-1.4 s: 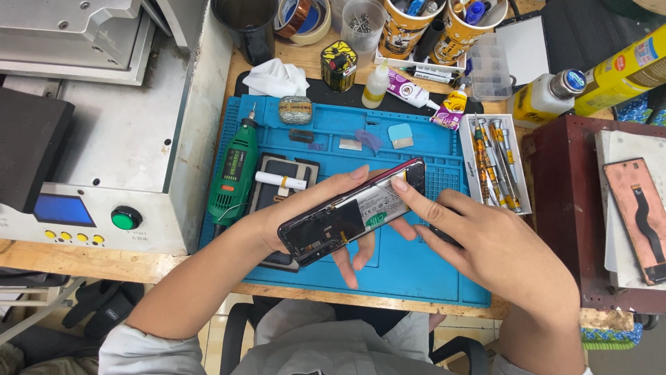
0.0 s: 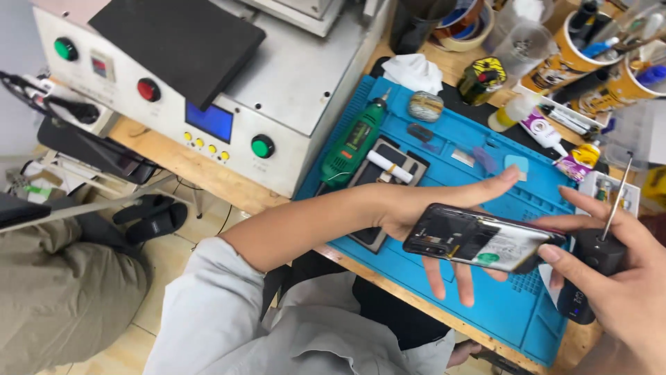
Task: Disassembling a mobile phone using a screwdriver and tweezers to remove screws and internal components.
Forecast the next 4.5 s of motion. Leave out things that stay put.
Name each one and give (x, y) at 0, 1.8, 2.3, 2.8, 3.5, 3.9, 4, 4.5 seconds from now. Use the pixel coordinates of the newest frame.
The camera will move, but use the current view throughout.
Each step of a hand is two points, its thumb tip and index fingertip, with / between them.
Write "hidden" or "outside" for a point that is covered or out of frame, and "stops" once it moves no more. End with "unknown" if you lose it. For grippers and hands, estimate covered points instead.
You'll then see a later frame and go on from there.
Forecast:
opened black smartphone with exposed battery: (481, 240) (453, 261) stops
black electric screwdriver: (593, 262) hidden hidden (532, 271) (557, 316) outside outside outside
left hand: (508, 165)/(522, 268) (509, 225)/(512, 174) (499, 234)/(506, 220) (479, 251)/(473, 245) (534, 286)/(502, 286) outside outside outside

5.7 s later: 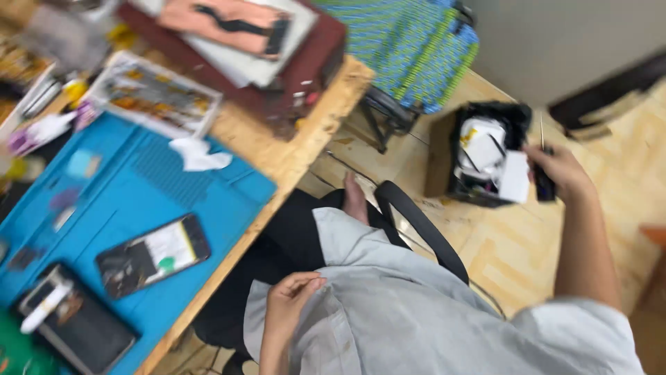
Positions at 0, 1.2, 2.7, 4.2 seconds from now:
opened black smartphone with exposed battery: (153, 256) (153, 256) (149, 278) (160, 272)
black electric screwdriver: (544, 177) (143, 281) (154, 284) (118, 322)
left hand: (317, 280)/(318, 276) (247, 334)/(260, 343) (110, 331)/(50, 353) (120, 332)/(70, 347)
right hand: (522, 149)/(527, 163) (152, 299)/(137, 284) (157, 299)/(93, 284) (124, 331)/(54, 332)

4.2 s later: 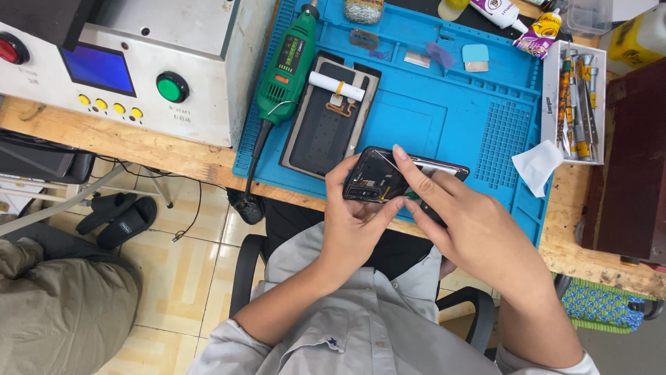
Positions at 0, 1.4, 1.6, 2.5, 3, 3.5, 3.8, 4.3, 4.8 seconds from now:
right hand: (410, 212)/(397, 155) (400, 211)/(388, 147) (399, 211)/(387, 146) (403, 216)/(383, 155) (406, 215)/(382, 158) (409, 216)/(382, 161) (408, 216)/(379, 163) stops

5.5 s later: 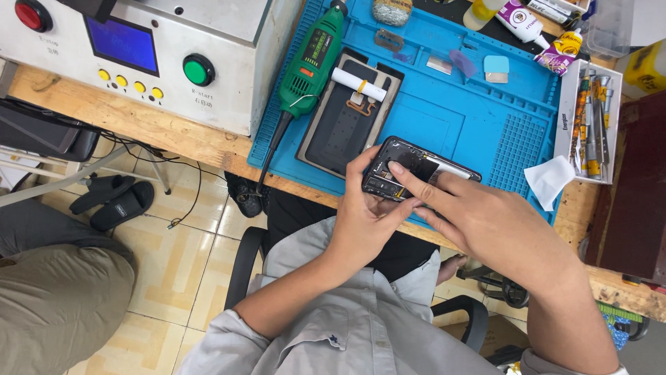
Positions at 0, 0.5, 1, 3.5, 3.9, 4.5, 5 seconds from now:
black electric screwdriver: (440, 214) (439, 215) (457, 217) hidden (416, 307) (392, 305) (449, 342)
left hand: (415, 204)/(384, 150) (414, 202)/(383, 151) (419, 202)/(386, 148) (304, 359)/outside (292, 347)/(310, 326) (366, 292)/(367, 276) (348, 242)/(352, 230)
right hand: (425, 219)/(396, 169) (425, 219)/(395, 172) (435, 224)/(421, 165) unknown

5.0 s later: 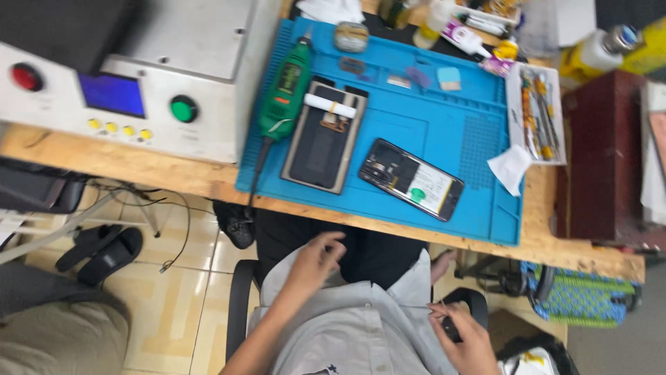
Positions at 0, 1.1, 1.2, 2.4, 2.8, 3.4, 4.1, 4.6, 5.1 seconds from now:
black electric screwdriver: (452, 329) (511, 366) (512, 360) (426, 214) (431, 210) (455, 206) (480, 213) (473, 201) (471, 202)
left hand: (341, 248)/(344, 237) (367, 255)/(354, 258) (372, 254)/(356, 260) (401, 212)/(396, 185) (402, 212)/(399, 185) (402, 211)/(400, 187) (409, 185)/(401, 172) (402, 162)/(408, 148) (402, 166)/(402, 153)
right hand: (432, 319)/(430, 308) (490, 360)/(479, 349) (490, 360)/(475, 344) (415, 227)/(392, 176) (418, 223)/(396, 172) (437, 219)/(421, 165) (457, 218)/(461, 176) (449, 197)/(448, 166) (446, 198)/(444, 169)

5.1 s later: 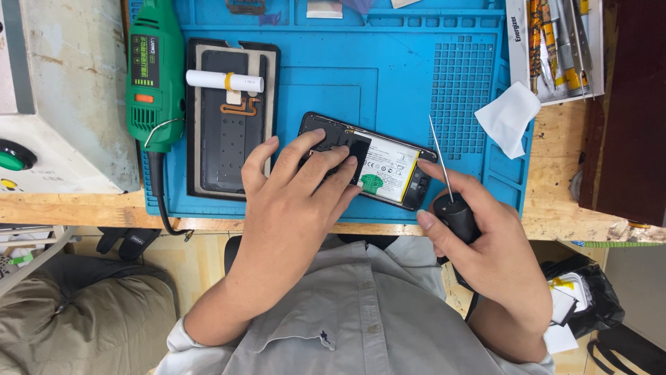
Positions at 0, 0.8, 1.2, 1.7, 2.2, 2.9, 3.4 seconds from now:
black electric screwdriver: (457, 219) (457, 216) (457, 216) (457, 218) (458, 218) (458, 217) (497, 261)
left hand: (354, 178)/(349, 162) (352, 175)/(351, 162) (351, 174)/(350, 161) (356, 177)/(350, 182) (325, 162)/(326, 170) (310, 173)/(313, 178) (359, 201)/(433, 165)
right hand: (420, 217)/(420, 166) (420, 216)/(416, 171) (419, 216)/(414, 171) (420, 216)/(415, 173) (423, 216)/(416, 173) (424, 217)/(417, 174) (464, 259)/(475, 196)

